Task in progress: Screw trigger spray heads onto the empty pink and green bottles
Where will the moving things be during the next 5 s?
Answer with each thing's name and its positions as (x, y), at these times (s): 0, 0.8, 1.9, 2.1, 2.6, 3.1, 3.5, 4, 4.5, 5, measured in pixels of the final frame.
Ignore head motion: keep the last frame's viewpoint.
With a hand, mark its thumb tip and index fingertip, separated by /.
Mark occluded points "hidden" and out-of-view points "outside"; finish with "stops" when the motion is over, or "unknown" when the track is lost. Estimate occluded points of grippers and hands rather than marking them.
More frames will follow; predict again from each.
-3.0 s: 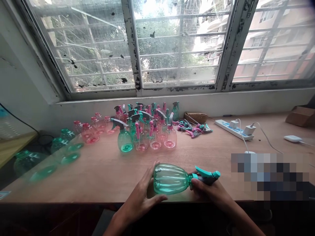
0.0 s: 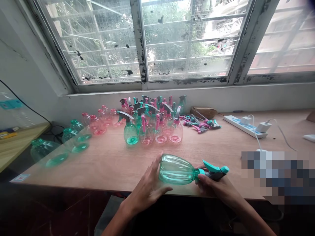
left hand: (170, 187)/(161, 154) (169, 182)/(161, 153) (171, 184)/(161, 153) (170, 180)/(162, 153) (170, 181)/(163, 153) (168, 177)/(163, 153) (171, 185)/(162, 154) (169, 182)/(162, 153) (171, 189)/(162, 153) (171, 187)/(160, 152)

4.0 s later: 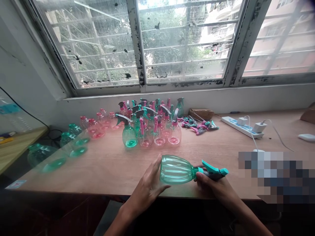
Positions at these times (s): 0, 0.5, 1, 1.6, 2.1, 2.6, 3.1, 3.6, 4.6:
left hand: (168, 185)/(161, 156) (170, 191)/(161, 155) (170, 190)/(159, 154) (171, 196)/(159, 155) (171, 195)/(159, 156) (171, 194)/(160, 156) (169, 192)/(161, 156) (169, 193)/(162, 158) (168, 185)/(163, 157)
right hand: (197, 172)/(194, 174) (197, 173)/(195, 175) (198, 172)/(195, 175) (198, 172)/(194, 176) (198, 173)/(196, 182) (198, 173)/(195, 180) (198, 172)/(195, 178) (197, 172)/(196, 182) (197, 173)/(195, 178)

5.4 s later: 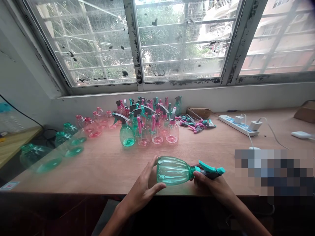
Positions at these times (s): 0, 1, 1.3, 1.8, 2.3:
left hand: (165, 184)/(157, 155) (160, 175)/(163, 161) (159, 174)/(163, 170) (163, 178)/(161, 157) (163, 189)/(160, 159)
right hand: (194, 171)/(192, 178) (196, 168)/(191, 168) (195, 169)/(191, 168) (193, 173)/(192, 183) (196, 172)/(193, 181)

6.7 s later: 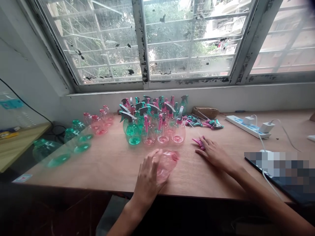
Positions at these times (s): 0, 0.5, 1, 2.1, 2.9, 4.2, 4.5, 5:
pink translucent bottle: (166, 165) (165, 160) (170, 164) (170, 165) (174, 171) (177, 168) (177, 170) (177, 171)
pink and grey trigger spray head: (201, 144) (240, 191) (212, 167) (207, 170) (210, 170) (213, 167) stops
left hand: (165, 172)/(163, 152) (162, 167)/(166, 152) (170, 174)/(173, 158) (165, 168)/(158, 150) (171, 182)/(159, 150) (170, 183)/(160, 151) (171, 186)/(161, 152) (171, 189)/(162, 152)
right hand: (196, 149)/(198, 139) (250, 198)/(234, 160) (228, 158)/(201, 154) (192, 172)/(188, 167) (196, 171)/(194, 178) (200, 168)/(195, 170) (199, 169)/(196, 177) (199, 169)/(195, 177)

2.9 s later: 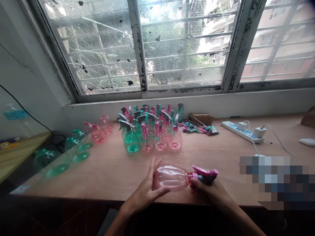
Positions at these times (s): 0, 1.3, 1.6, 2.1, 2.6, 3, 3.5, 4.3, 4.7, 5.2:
pink and grey trigger spray head: (205, 176) (209, 173) (209, 173) (209, 172) (210, 174) stops
left hand: (168, 189)/(157, 157) (167, 190)/(158, 158) (168, 193)/(159, 159) (169, 197)/(159, 159) (168, 193)/(160, 160) (168, 193)/(158, 159) (169, 193)/(158, 159) (169, 194)/(161, 160) (170, 197)/(160, 159) (169, 195)/(160, 159)
right hand: (192, 177)/(191, 184) (196, 174)/(192, 177) (195, 174)/(193, 183) (195, 175)/(192, 183) (195, 175)/(193, 182) (195, 176)/(193, 184) (196, 176)/(193, 186) (195, 175)/(192, 180) stops

